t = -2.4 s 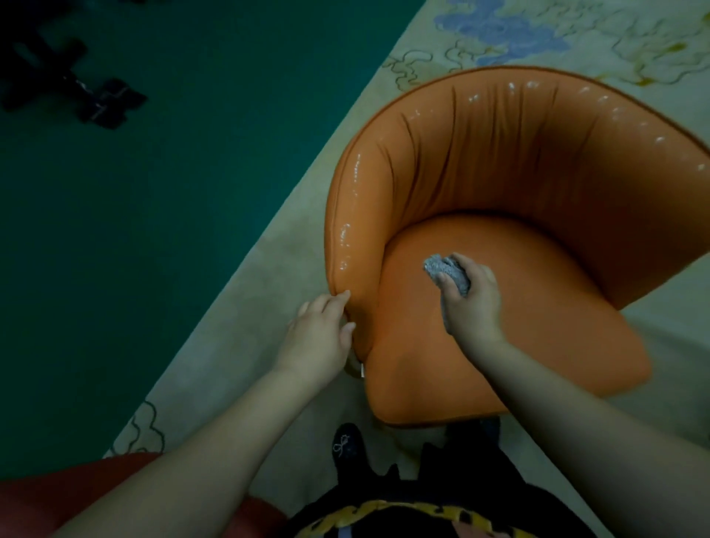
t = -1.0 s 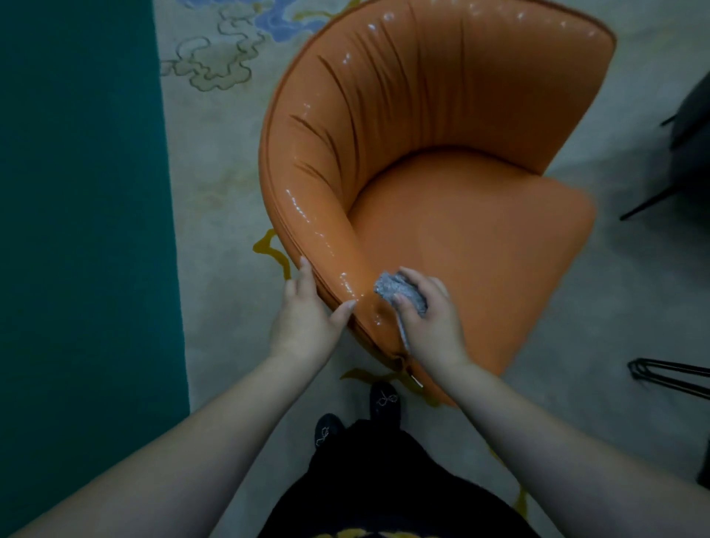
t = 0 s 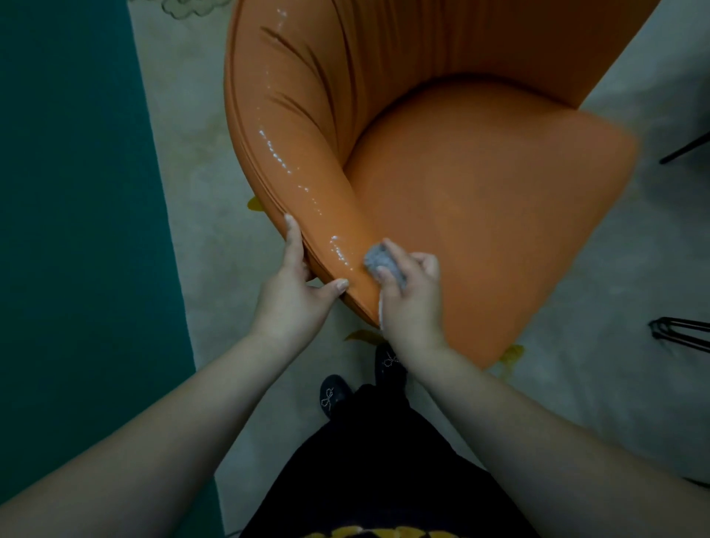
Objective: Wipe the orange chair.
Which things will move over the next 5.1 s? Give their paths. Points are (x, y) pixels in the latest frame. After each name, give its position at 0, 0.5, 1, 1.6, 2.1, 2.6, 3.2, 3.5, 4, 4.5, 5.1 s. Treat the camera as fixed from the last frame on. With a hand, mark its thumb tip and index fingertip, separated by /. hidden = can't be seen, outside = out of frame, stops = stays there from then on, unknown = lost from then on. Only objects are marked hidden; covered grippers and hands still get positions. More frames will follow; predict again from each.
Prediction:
small grey-blue cloth: (383, 265) (366, 259) (341, 236) (334, 212) (310, 179) (296, 153) (275, 124) (271, 134) (278, 74) (279, 40) (284, 47)
left hand: (347, 279)/(283, 211) (344, 282)/(282, 212) (320, 255)/(254, 206) (318, 253)/(259, 203) (299, 220)/(240, 167) (296, 192)/(231, 139) (276, 164)/(221, 90) (267, 157)/(221, 75) (259, 101)/(223, 18) (258, 76)/outside (266, 65)/outside
right hand: (384, 268)/(387, 238) (364, 259)/(362, 224) (340, 238)/(328, 208) (323, 217)/(320, 189) (304, 180)/(298, 154) (286, 158)/(281, 132) (265, 124)/(261, 97) (263, 144)/(255, 111) (271, 73)/(268, 44) (272, 38)/(271, 13) (274, 52)/(275, 26)

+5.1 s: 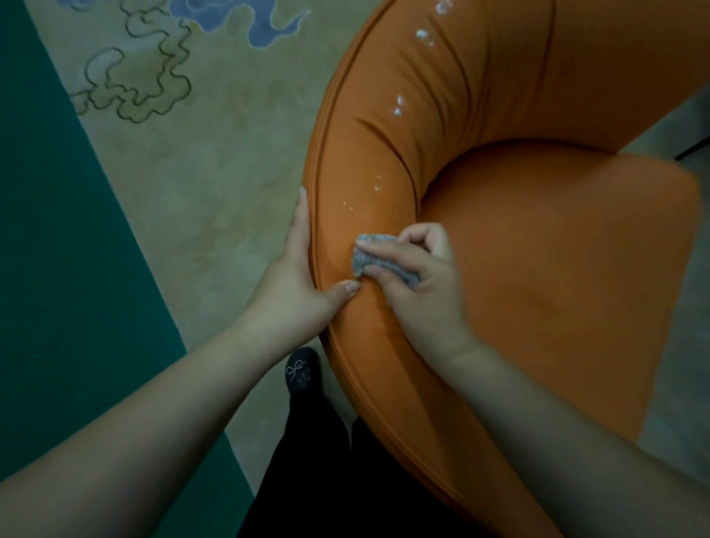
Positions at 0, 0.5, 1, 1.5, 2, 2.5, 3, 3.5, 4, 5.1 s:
small grey-blue cloth: (380, 258) (363, 200) (397, 146) (408, 116) (406, 119) (416, 82) (440, 56) (431, 29) outside outside
left hand: (357, 278)/(298, 183) (356, 247)/(308, 135) (355, 212)/(314, 108) (364, 137)/(339, 52) (378, 112)/(351, 24) (402, 52)/outside (411, 22)/outside (398, 11)/outside stops
right hand: (368, 265)/(364, 237) (350, 198)/(350, 170) (387, 140)/(387, 112) (401, 109)/(403, 83) (396, 120)/(402, 89) (406, 81)/(415, 49) (438, 53)/(444, 24) (426, 21)/outside outside outside

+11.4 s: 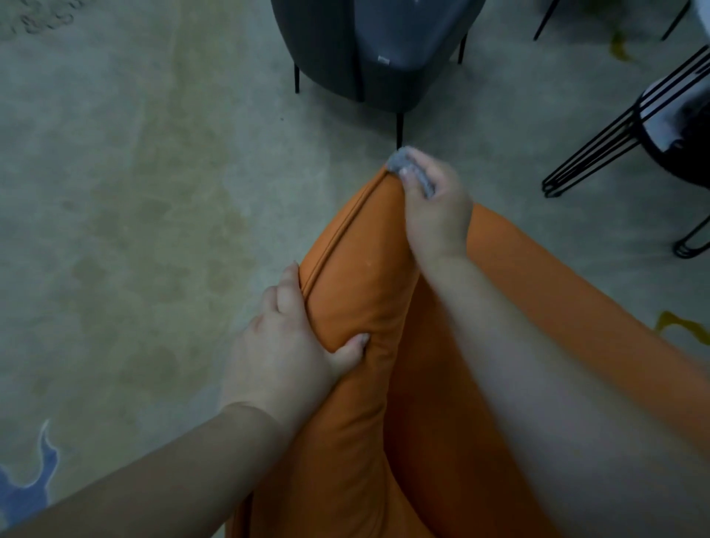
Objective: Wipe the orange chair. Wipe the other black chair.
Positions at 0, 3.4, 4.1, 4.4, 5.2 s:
small grey-blue cloth: hidden (406, 260) (402, 413) (437, 490) (344, 257)

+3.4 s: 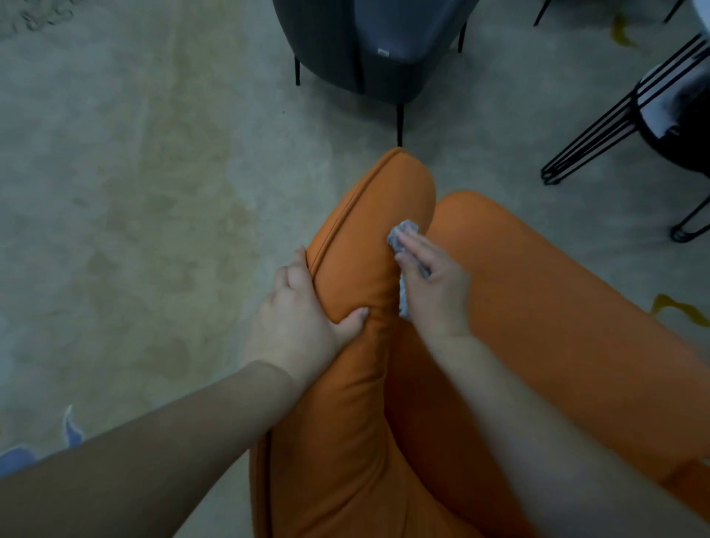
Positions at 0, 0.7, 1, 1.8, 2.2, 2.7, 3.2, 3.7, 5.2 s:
small grey-blue cloth: (406, 244) (404, 378) (435, 437) (352, 241) (301, 105) outside outside outside outside
right hand: (400, 258)/(400, 234) (394, 364)/(387, 343) (429, 416)/(435, 394) (346, 227)/(344, 202) (291, 97)/(303, 85) outside outside outside outside

